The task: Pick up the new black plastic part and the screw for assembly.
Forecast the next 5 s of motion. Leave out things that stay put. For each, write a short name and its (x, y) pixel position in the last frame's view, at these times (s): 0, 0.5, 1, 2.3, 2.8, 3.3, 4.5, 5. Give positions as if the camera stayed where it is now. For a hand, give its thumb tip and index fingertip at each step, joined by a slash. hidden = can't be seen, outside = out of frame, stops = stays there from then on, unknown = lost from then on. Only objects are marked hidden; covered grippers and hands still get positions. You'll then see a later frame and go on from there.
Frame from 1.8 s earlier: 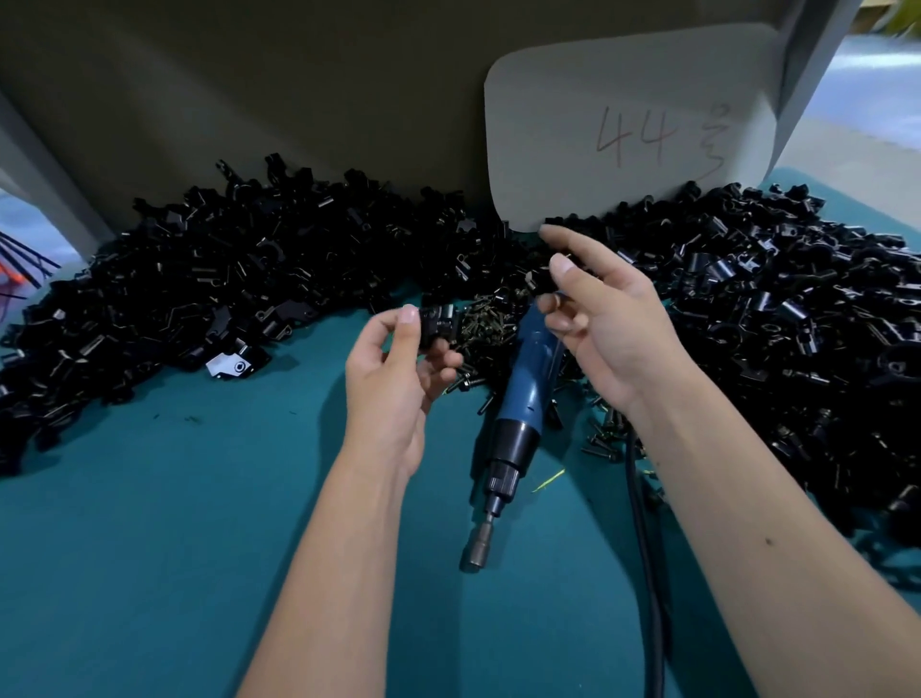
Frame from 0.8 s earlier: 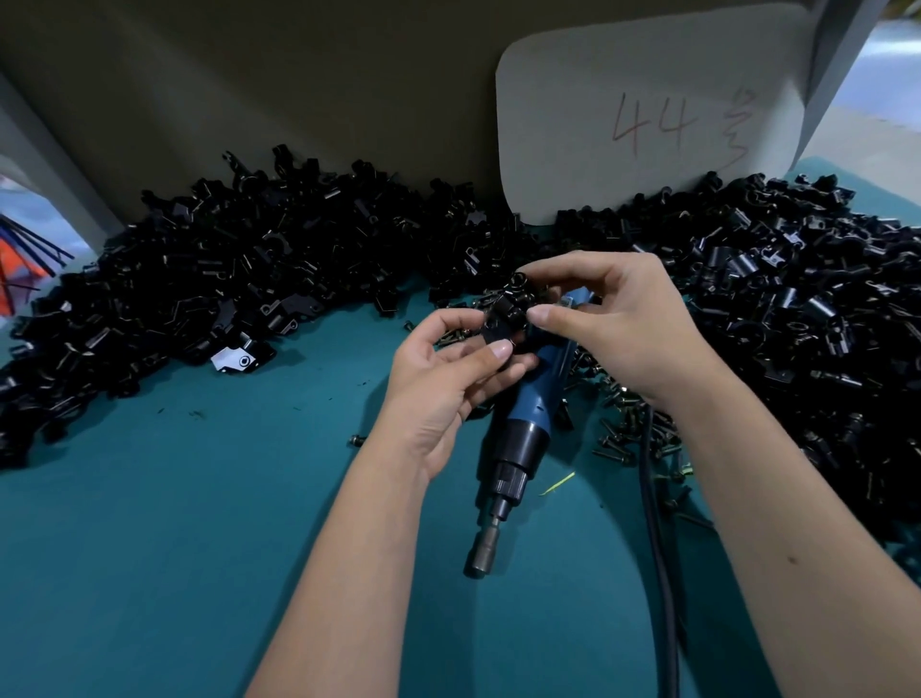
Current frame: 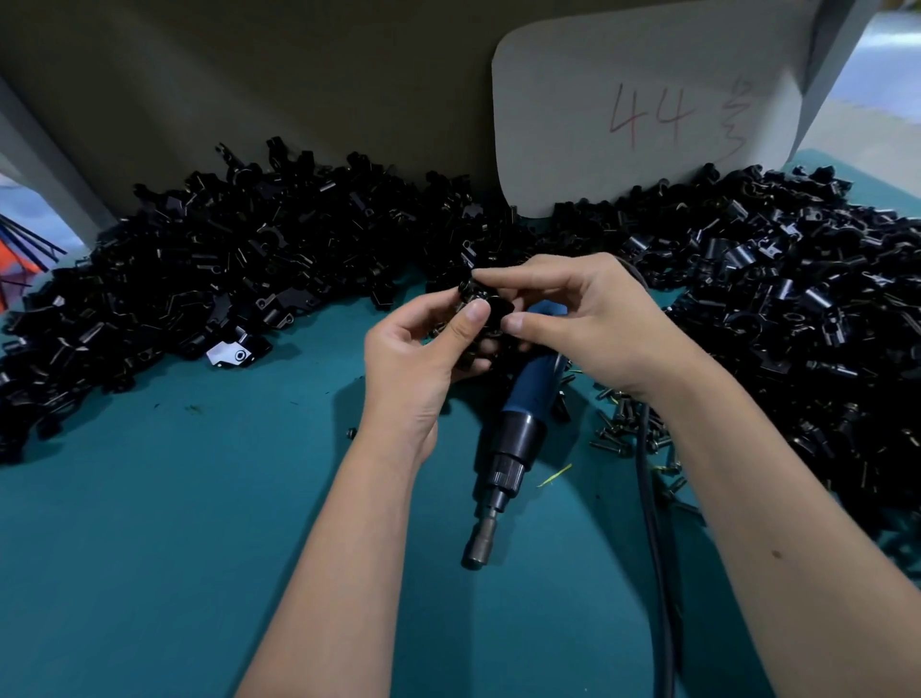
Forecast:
blue electric screwdriver: (522, 413) (522, 413) (481, 420) (482, 433) stops
black plastic clamp body: (481, 317) (479, 318) (419, 311) (426, 312) (425, 312) (477, 311) stops
small black plastic clamp piece: (482, 296) (486, 296) (415, 276) (422, 273) (421, 274) hidden hidden hidden
metal screw: hidden hidden hidden hidden (527, 310) (531, 278) (490, 289) (484, 286)
left hand: (485, 304)/(480, 290) (491, 312)/(483, 300) (427, 283)/(416, 285) (435, 280)/(424, 288) (433, 282)/(423, 290) (493, 307)/(471, 296) (500, 309)/(482, 295) (491, 309)/(473, 301)
right hand: (506, 323)/(480, 273) (508, 321)/(501, 287) (557, 324)/(523, 320) (522, 387)/(509, 374) (544, 302)/(528, 307) (557, 267)/(540, 272) (493, 271)/(515, 277) (526, 241)/(500, 273)

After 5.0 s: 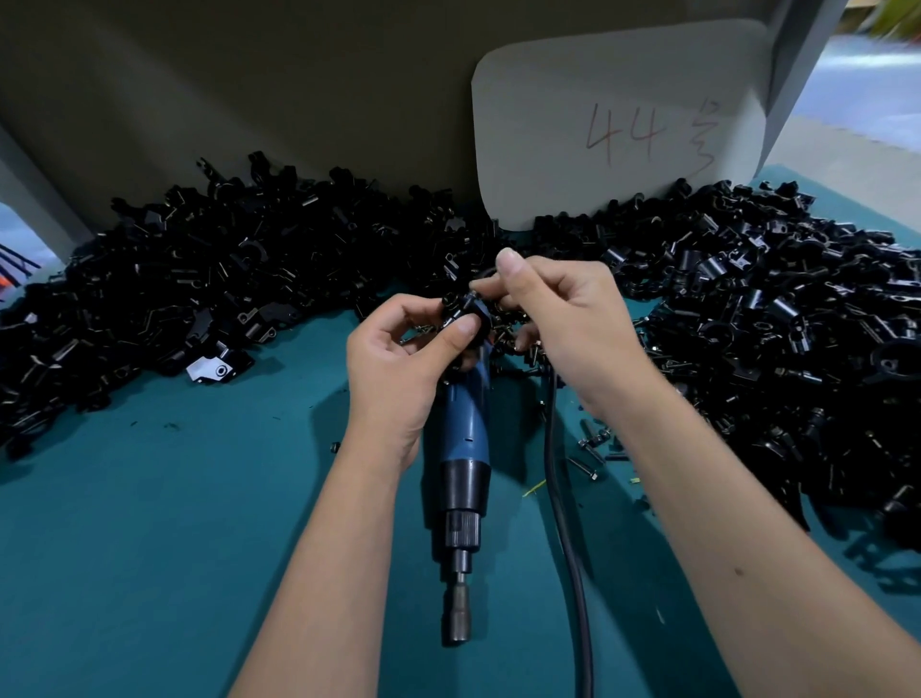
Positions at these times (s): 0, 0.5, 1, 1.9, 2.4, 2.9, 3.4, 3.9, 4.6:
black plastic clamp body: (465, 319) (438, 327) (453, 316) (445, 315) (448, 314) (444, 322) (448, 332) (453, 333) (476, 306)
metal screw: (466, 299) (436, 282) (436, 286) (433, 279) (437, 277) (436, 281) hidden hidden hidden
metal screw: hidden hidden (494, 282) (464, 283) (469, 277) (474, 291) (475, 299) (468, 292) hidden
left hand: (473, 322)/(456, 315) (444, 301)/(438, 308) (471, 320)/(450, 304) (460, 316)/(457, 297) (461, 314)/(459, 297) (459, 315)/(465, 308) (462, 325)/(480, 308) (456, 291)/(487, 296) (477, 307)/(466, 284)
right hand: (506, 256)/(481, 287) (513, 374)/(517, 372) (501, 270)/(501, 256) (470, 290)/(470, 293) (470, 275)/(475, 294) (482, 280)/(465, 287) (477, 292)/(477, 297) (475, 282)/(496, 305) (496, 282)/(480, 275)

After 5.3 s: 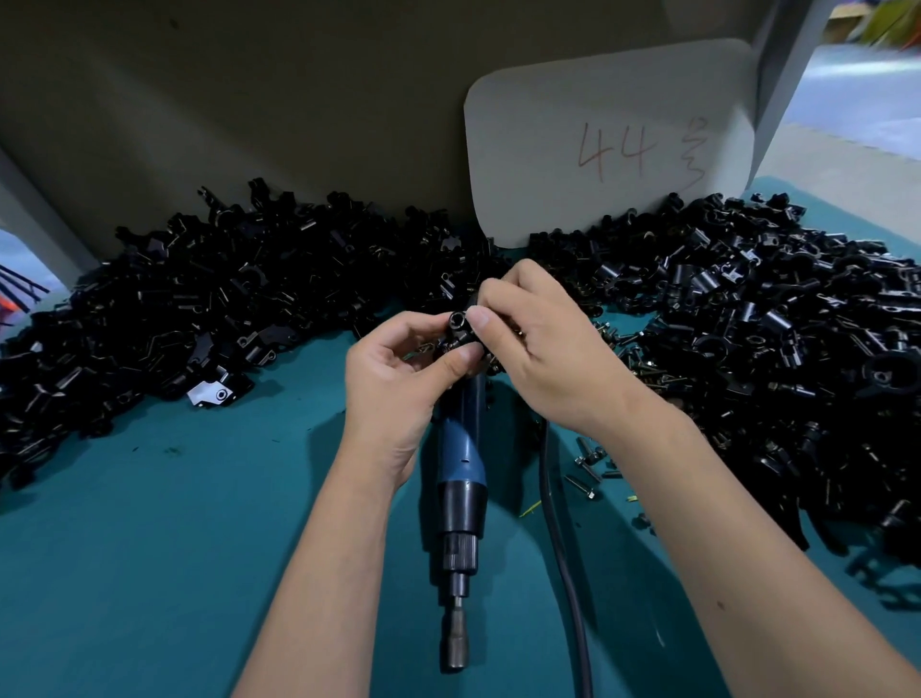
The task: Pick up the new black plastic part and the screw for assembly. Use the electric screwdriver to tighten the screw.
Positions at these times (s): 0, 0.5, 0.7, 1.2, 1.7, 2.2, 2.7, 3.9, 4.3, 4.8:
blue electric screwdriver: (462, 466) (462, 466) (462, 466) (462, 466) (462, 466) (462, 466) (462, 466) (462, 470) (499, 384) (561, 334)
black plastic clamp body: (460, 337) (464, 336) (466, 337) (462, 337) (466, 338) (467, 336) (452, 347) (369, 365) (386, 367) (396, 366)
left hand: (478, 352)/(461, 323) (480, 350)/(466, 323) (484, 351)/(472, 321) (488, 351)/(470, 323) (466, 342)/(459, 325) (467, 339)/(461, 322) (450, 332)/(458, 331) (362, 335)/(375, 361) (390, 330)/(389, 358) (402, 334)/(398, 367)
right hand: (474, 311)/(492, 343) (483, 314)/(489, 336) (477, 302)/(499, 350) (477, 298)/(493, 340) (493, 296)/(519, 338) (491, 304)/(523, 354) (477, 315)/(525, 359) (434, 396)/(488, 379) (502, 299)/(510, 307) (594, 238)/(575, 249)

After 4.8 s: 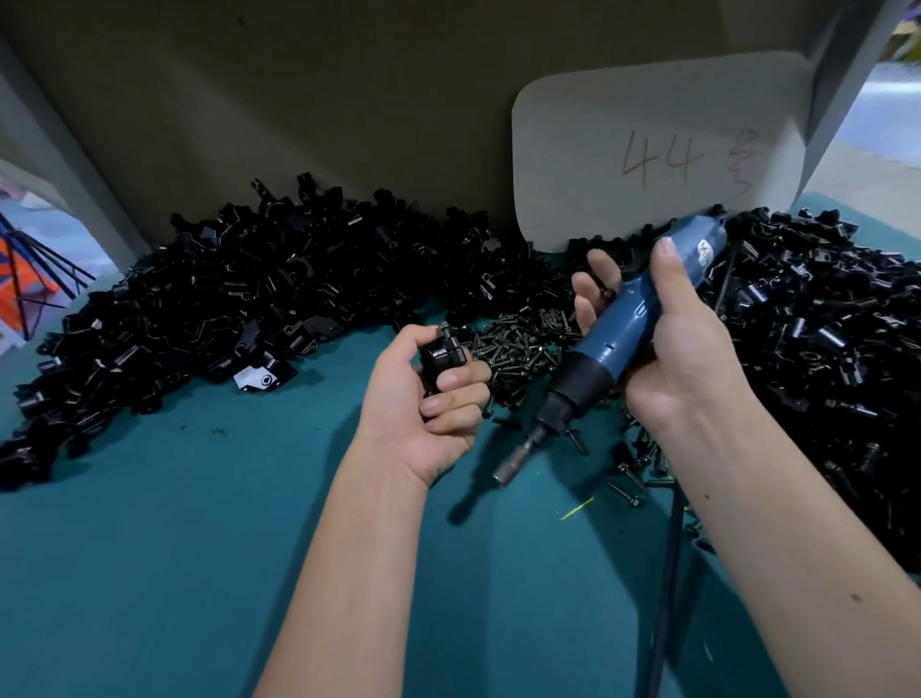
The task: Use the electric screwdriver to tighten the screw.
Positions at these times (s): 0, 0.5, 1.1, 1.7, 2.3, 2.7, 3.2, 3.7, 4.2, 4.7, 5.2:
blue electric screwdriver: (619, 337) (715, 300) (741, 290) (740, 283) (737, 287) (733, 294) (726, 303) (722, 303) (727, 301) (732, 303) (721, 316)
black plastic clamp body: (443, 361) (480, 391) (503, 431) (503, 433) (502, 431) (502, 431) (501, 431) (501, 433) (502, 432) (497, 432) (492, 383)
left hand: (451, 330)/(446, 362) (501, 366)/(485, 392) (523, 413)/(503, 432) (524, 416)/(502, 435) (524, 415)/(505, 430) (522, 416)/(501, 430) (523, 416)/(506, 434) (520, 417)/(500, 438) (519, 417)/(500, 428) (527, 411)/(506, 446) (514, 378)/(482, 401)
right hand: (652, 244)/(628, 255) (727, 205)/(735, 232) (735, 207)/(755, 230) (721, 221)/(748, 238) (714, 228)/(740, 245) (709, 234)/(735, 254) (710, 243)/(732, 259) (705, 245)/(728, 264) (705, 249)/(737, 262) (724, 222)/(740, 251) (718, 252)/(737, 274)

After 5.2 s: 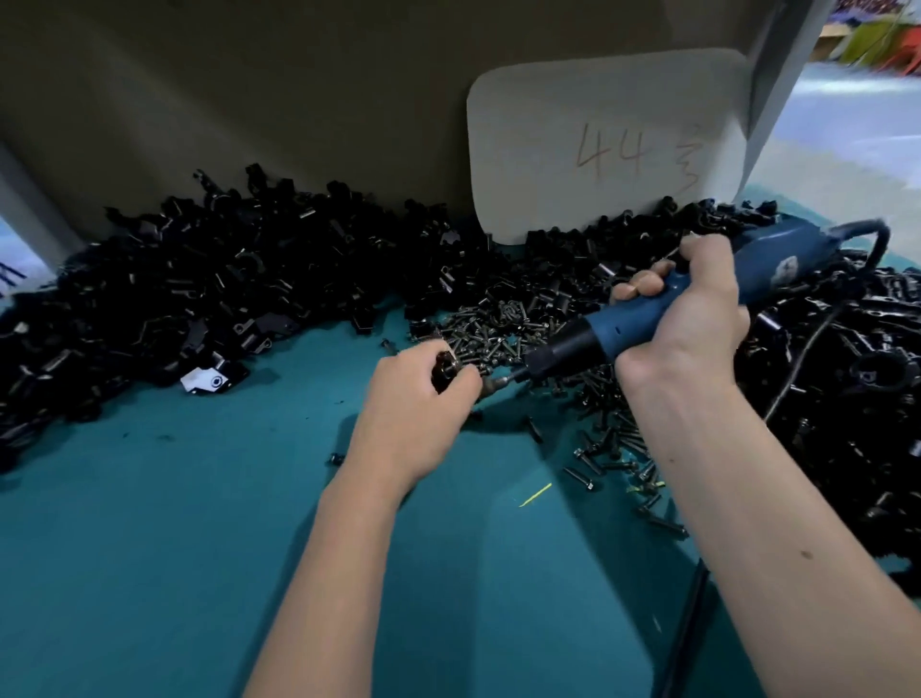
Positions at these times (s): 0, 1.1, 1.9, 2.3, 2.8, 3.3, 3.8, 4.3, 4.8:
blue electric screwdriver: (665, 302) (669, 300) (682, 289) (677, 288) (677, 287) (672, 290) (661, 301) (660, 298) (653, 285)
black plastic clamp body: (449, 376) (448, 384) (456, 379) (456, 382) (458, 383) (457, 383) (443, 380) (443, 375) (358, 355)
left hand: (471, 369)/(440, 393) (489, 383)/(444, 396) (485, 386)/(457, 389) (501, 385)/(453, 392) (493, 384)/(455, 392) (500, 378)/(456, 391) (463, 376)/(436, 382) (473, 367)/(433, 375) (374, 307)/(356, 359)
right hand: (661, 241)/(679, 262) (688, 226)/(688, 254) (685, 228)/(706, 247) (677, 228)/(700, 247) (675, 227)/(696, 247) (669, 233)/(695, 252) (655, 249)/(678, 266) (669, 231)/(684, 257) (646, 197)/(664, 226)

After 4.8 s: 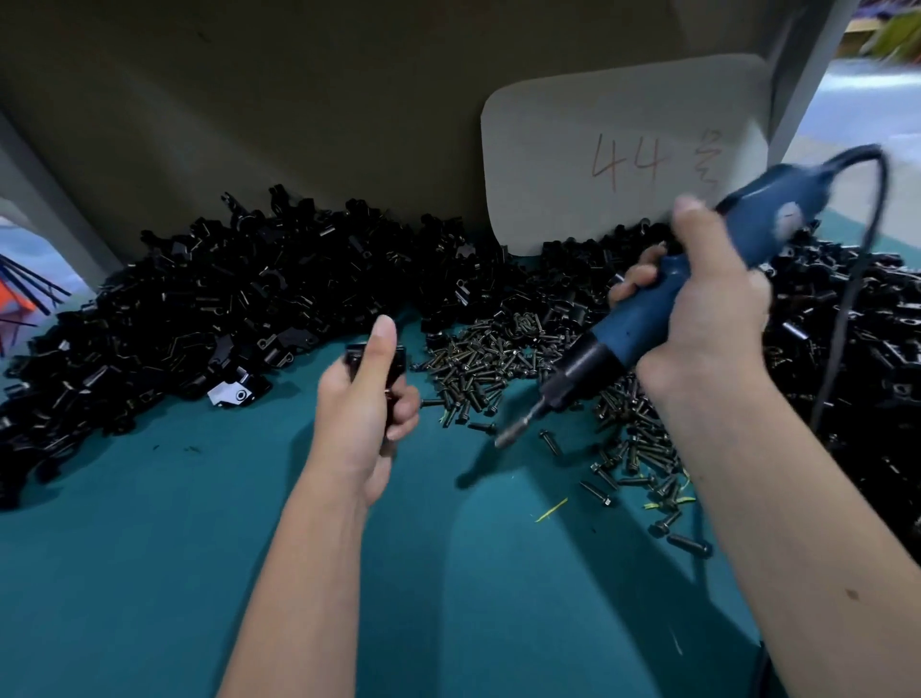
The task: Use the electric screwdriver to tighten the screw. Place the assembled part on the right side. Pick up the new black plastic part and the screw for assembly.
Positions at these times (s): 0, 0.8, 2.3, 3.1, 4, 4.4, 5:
blue electric screwdriver: (666, 299) (493, 428) (505, 441) stops
black plastic clamp body: (374, 370) (426, 373) hidden hidden hidden hidden hidden
second black plastic clamp body: hidden hidden hidden (486, 294) (466, 349) (486, 364) (475, 349)
second small black plastic clamp piece: hidden hidden hidden (576, 268) (593, 314) (576, 342) (563, 356)
left hand: (389, 324)/(372, 374) (415, 334)/(429, 371) (700, 349)/(704, 347) (481, 299)/(496, 285) (452, 344)/(470, 321) (496, 383)/(484, 342) (479, 370)/(470, 331)
right hand: (658, 210)/(677, 238) (504, 331)/(552, 355) (704, 298)/(677, 278) (572, 273)/(554, 281) (573, 335)/(571, 304) (571, 304)/(564, 325) (548, 313)/(557, 327)

